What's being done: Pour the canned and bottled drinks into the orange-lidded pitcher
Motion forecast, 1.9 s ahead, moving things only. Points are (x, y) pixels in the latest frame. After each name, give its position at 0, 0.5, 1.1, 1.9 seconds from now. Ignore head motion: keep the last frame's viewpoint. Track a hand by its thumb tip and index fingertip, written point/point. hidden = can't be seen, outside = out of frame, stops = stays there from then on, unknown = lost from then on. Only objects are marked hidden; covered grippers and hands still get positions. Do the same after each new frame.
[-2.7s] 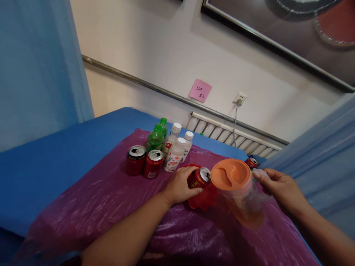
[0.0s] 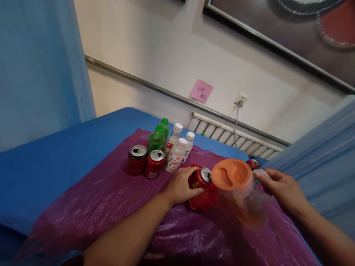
clear pitcher with orange lid: (240, 193) (240, 192) (236, 190) (250, 193)
left hand: (201, 192)/(202, 171) (201, 192)/(202, 170) (201, 188)/(199, 167) (199, 179)/(194, 163)
right hand: (253, 172)/(265, 187) (252, 171)/(264, 186) (258, 174)/(262, 187) (282, 192)/(278, 203)

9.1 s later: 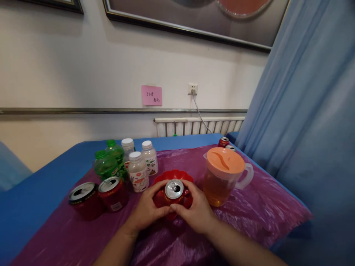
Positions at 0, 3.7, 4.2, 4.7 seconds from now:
left hand: (174, 207)/(171, 183) (165, 193)/(168, 187) (165, 190)/(167, 185) (162, 193)/(165, 186)

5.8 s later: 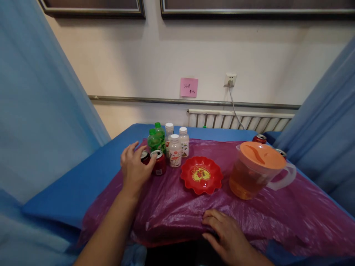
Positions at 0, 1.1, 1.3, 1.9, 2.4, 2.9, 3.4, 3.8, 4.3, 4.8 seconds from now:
clear pitcher with orange lid: (255, 171) (255, 171) (255, 171) (255, 171) (248, 168) (241, 169) (235, 171) (230, 170) stops
red drink can: (158, 163) (175, 158) (194, 156) (198, 161) (198, 163) (200, 165) stops
left hand: (156, 154)/(150, 148) (179, 160)/(168, 146) (198, 157)/(190, 145) (200, 163)/(195, 151) (202, 167)/(199, 153) (204, 171)/(201, 156) (206, 174)/(203, 158) stops
right hand: (209, 234)/(202, 226) (209, 235)/(200, 224) (215, 235)/(206, 225) (287, 173)/(287, 170) (282, 161)/(285, 176) (262, 153)/(264, 159) (251, 153)/(257, 162) (242, 151)/(253, 161) (242, 150)/(254, 161) (242, 150)/(256, 161)

